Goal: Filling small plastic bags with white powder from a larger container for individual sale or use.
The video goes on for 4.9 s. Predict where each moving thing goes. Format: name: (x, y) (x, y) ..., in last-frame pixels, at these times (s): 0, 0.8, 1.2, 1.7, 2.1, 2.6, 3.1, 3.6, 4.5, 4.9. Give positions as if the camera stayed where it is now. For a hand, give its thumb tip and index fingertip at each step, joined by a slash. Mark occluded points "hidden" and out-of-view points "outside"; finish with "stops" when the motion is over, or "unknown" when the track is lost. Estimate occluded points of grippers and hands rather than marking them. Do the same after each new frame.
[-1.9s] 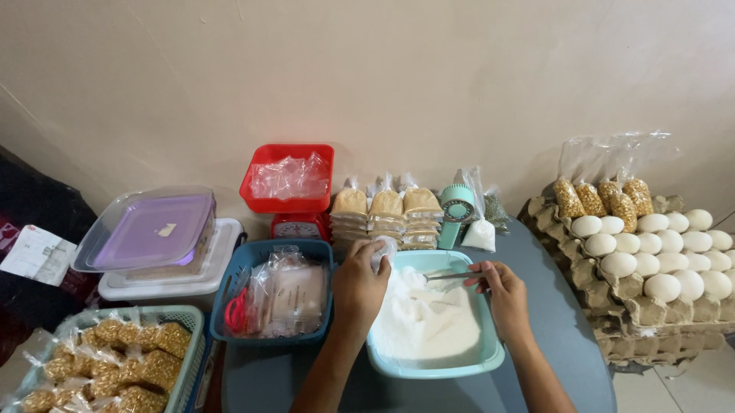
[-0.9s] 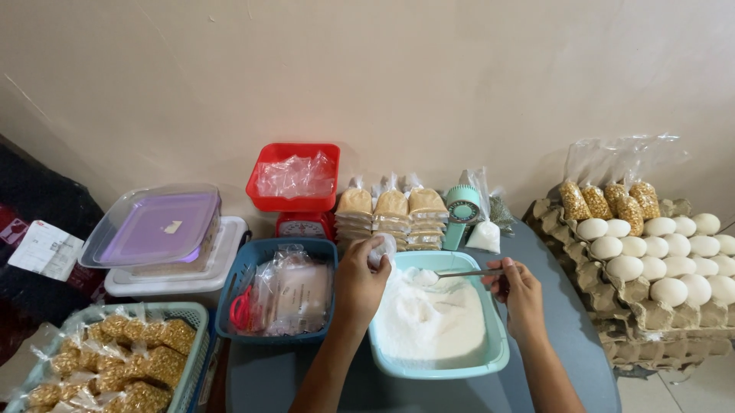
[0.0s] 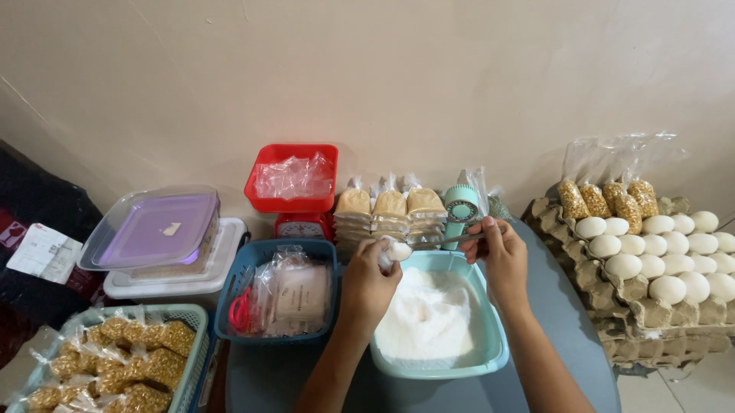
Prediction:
metal spoon: (439, 242) (444, 231) (464, 266) (482, 273) stops
small clear plastic bag of white powder: (390, 255) (402, 248) (407, 259) (428, 256) (435, 240) (424, 244) (423, 248) (423, 252) (418, 245) (418, 243)
left hand: (398, 263)/(388, 242) (413, 256)/(403, 233) (406, 252)/(409, 233) (427, 242)/(436, 226) (439, 259)/(428, 225) (433, 245)/(426, 243) (440, 241)/(439, 235) (443, 222)/(446, 227) (403, 152)/(419, 150) (424, 202)/(402, 181)
right hand: (491, 218)/(472, 232) (467, 218)/(459, 230) (494, 249)/(490, 249) (424, 291)/(427, 247) (415, 272)/(414, 256) (412, 276)/(415, 265) (408, 275)/(411, 263) (409, 258)/(411, 260) (409, 272)/(406, 259) (412, 267)/(411, 254)

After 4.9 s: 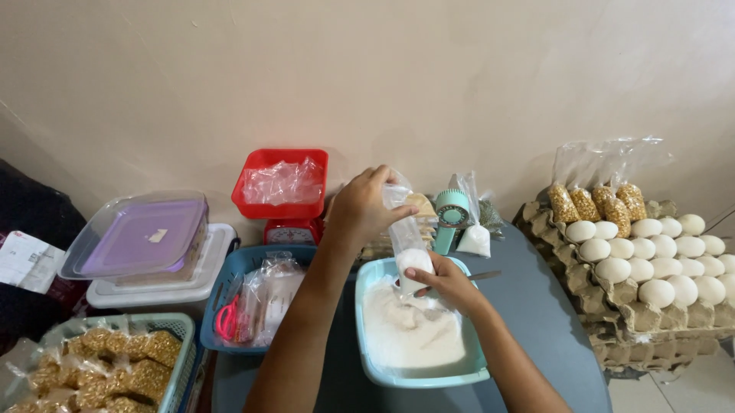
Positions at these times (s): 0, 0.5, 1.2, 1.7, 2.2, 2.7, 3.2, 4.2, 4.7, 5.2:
left hand: (414, 208)/(392, 187) (409, 159)/(397, 166) (431, 232)/(421, 221) (398, 235)/(414, 253) (412, 232)/(422, 240) (393, 229)/(405, 228) (410, 235)/(427, 247) (389, 234)/(407, 251) (392, 233)/(416, 225) (391, 235)/(406, 217)
right hand: (403, 274)/(402, 260) (401, 274)/(400, 264) (401, 273)/(401, 265) (399, 282)/(402, 260) (406, 275)/(407, 260) (406, 274)/(409, 261) (397, 280)/(400, 264) (411, 262)/(412, 252) (422, 253)/(411, 248) (401, 277)/(417, 235)

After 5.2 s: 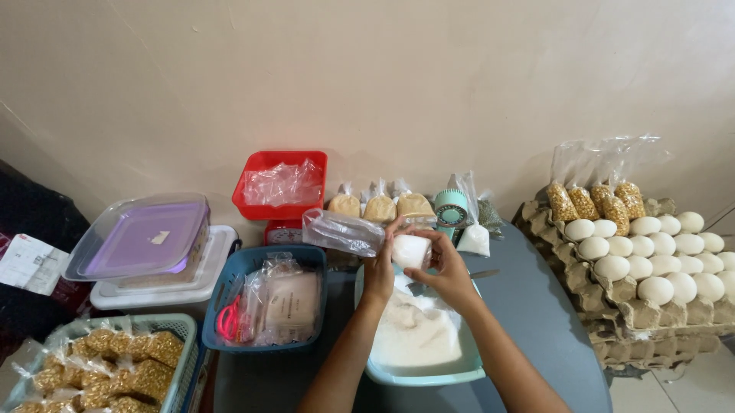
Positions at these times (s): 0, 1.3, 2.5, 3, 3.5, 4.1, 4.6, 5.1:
small clear plastic bag of white powder: (397, 247) (389, 251) (396, 248) (397, 253) (397, 249) (397, 252) (409, 244) (425, 246)
left hand: (390, 233)/(405, 215) (378, 227)/(400, 231) (386, 231)/(408, 225) (383, 231)/(408, 232) (385, 232)/(405, 223) (390, 232)/(410, 232) (436, 262)/(431, 277) (421, 259)/(415, 247)
right hand: (401, 274)/(416, 233) (403, 264)/(406, 239) (410, 262)/(409, 244) (426, 238)/(400, 247) (400, 271)/(418, 231) (403, 270)/(422, 237) (400, 255)/(413, 246) (451, 212)/(433, 218)

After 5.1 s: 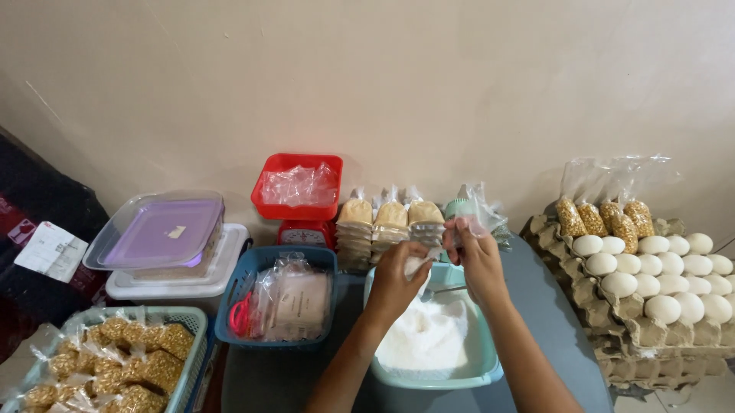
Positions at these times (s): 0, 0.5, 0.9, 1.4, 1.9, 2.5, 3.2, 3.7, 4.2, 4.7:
small clear plastic bag of white powder: (435, 252) (424, 267) (415, 257) (439, 274) (421, 261) (416, 249) (406, 246) (410, 251) (403, 254) (405, 260)
left hand: (430, 265)/(425, 253) (411, 264)/(416, 261) (408, 251)/(414, 254) (427, 270)/(427, 274) (410, 251)/(413, 261) (406, 253)/(411, 258) (396, 252)/(416, 241) (407, 255)/(418, 250) (406, 260)/(407, 257) (413, 266)/(408, 268)
right hand: (462, 221)/(444, 226) (438, 249)/(424, 261) (438, 266)/(430, 287) (440, 242)/(431, 244) (433, 245)/(431, 237) (420, 267)/(418, 260) (418, 256)/(424, 257) (423, 257)/(428, 259) (417, 265)/(422, 264) (419, 267)/(423, 265)

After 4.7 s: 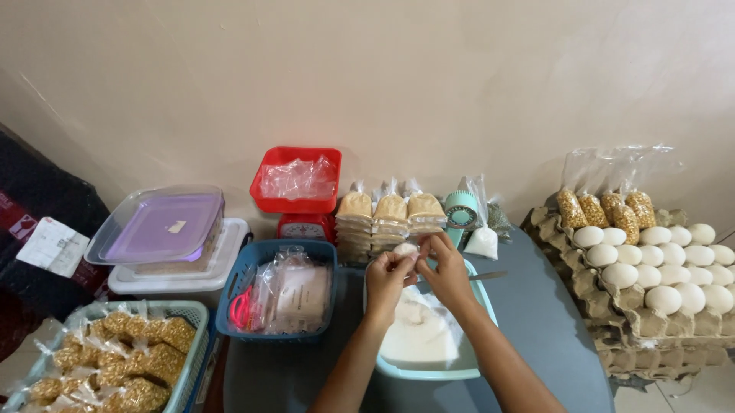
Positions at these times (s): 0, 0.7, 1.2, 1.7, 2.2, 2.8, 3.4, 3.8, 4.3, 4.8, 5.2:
small clear plastic bag of white powder: (407, 252) (413, 264) (415, 271) (416, 275) (413, 273) (411, 272) (412, 272) (413, 273) (411, 272) (410, 253) (417, 252)
left hand: (415, 258)/(410, 260) (400, 246)/(414, 241) (411, 242)/(408, 235) (409, 233)/(408, 229) (407, 227)/(407, 222) (408, 205)/(406, 202) (412, 198)/(408, 189) (405, 192)/(399, 181) (407, 192)/(401, 182) (402, 155)/(395, 154) (431, 247)/(422, 244)
right hand: (420, 259)/(425, 257) (423, 245)/(404, 234) (411, 247)/(402, 244) (406, 254)/(403, 259) (404, 259)/(394, 268) (407, 260)/(393, 272) (406, 261)/(397, 272) (403, 262)/(395, 272) (400, 260)/(391, 268) (396, 274)/(398, 260) (402, 272)/(406, 266)

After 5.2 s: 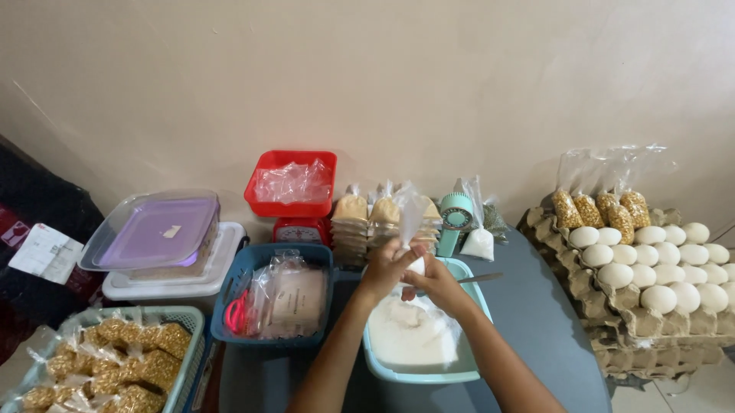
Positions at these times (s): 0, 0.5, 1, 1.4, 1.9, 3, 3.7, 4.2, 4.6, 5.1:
small clear plastic bag of white powder: (411, 254) (404, 260) (401, 267) (406, 275) (403, 278) (421, 250) (539, 191) (489, 245) stops
left hand: (424, 249)/(416, 246) (410, 241)/(421, 248) (402, 239)/(417, 242) (403, 245)/(419, 234) (398, 246)/(409, 228) (429, 266)/(418, 240) (431, 268)/(412, 236) (432, 268)/(414, 239) (428, 265)/(414, 240) (422, 258)/(414, 242)
right hand: (396, 274)/(400, 267) (389, 283)/(395, 256) (391, 272)/(392, 258) (401, 256)/(398, 266) (393, 258)/(393, 269) (413, 247)/(414, 249) (522, 190)/(528, 191) (484, 244)/(499, 241) (495, 230)/(496, 240) (509, 209)/(508, 213)

